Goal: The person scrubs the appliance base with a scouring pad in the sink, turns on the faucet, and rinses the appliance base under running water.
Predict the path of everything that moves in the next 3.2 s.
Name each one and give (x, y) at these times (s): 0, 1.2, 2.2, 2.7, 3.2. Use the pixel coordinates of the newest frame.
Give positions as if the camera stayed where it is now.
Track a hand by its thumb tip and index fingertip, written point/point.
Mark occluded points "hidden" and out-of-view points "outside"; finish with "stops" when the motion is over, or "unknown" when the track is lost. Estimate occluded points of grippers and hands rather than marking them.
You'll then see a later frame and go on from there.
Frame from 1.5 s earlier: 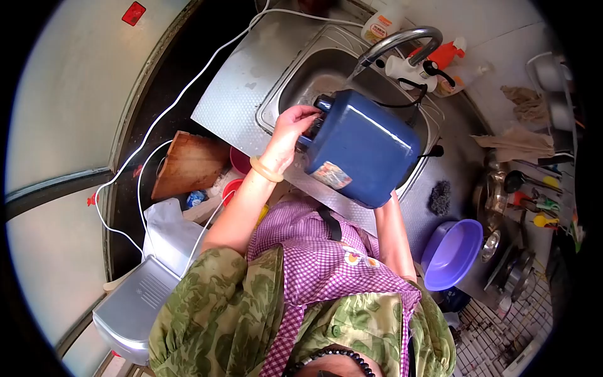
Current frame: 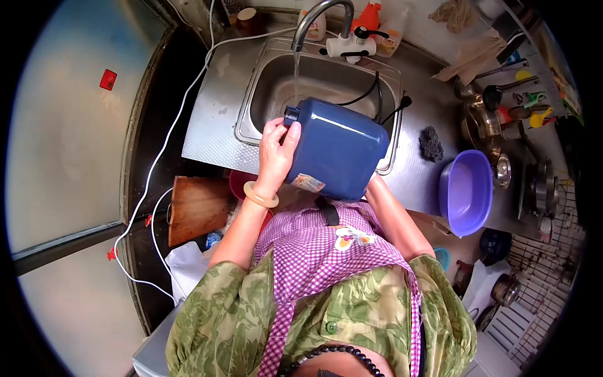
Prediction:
dark blue appliance base: (335, 149) (346, 162) (364, 172) (358, 179) (357, 178)
black power cord with plug: (363, 95) (363, 95) (363, 95) (363, 95) (369, 117)
left hand: (297, 128)/(296, 130) (368, 181)/(368, 165) (386, 204)/(383, 178) (338, 178)/(314, 161) (339, 177)/(324, 162)
right hand: (352, 135)/(335, 140) (381, 159)/(370, 157) (372, 147)/(370, 142) (387, 140)/(379, 141) (383, 147)/(390, 146)

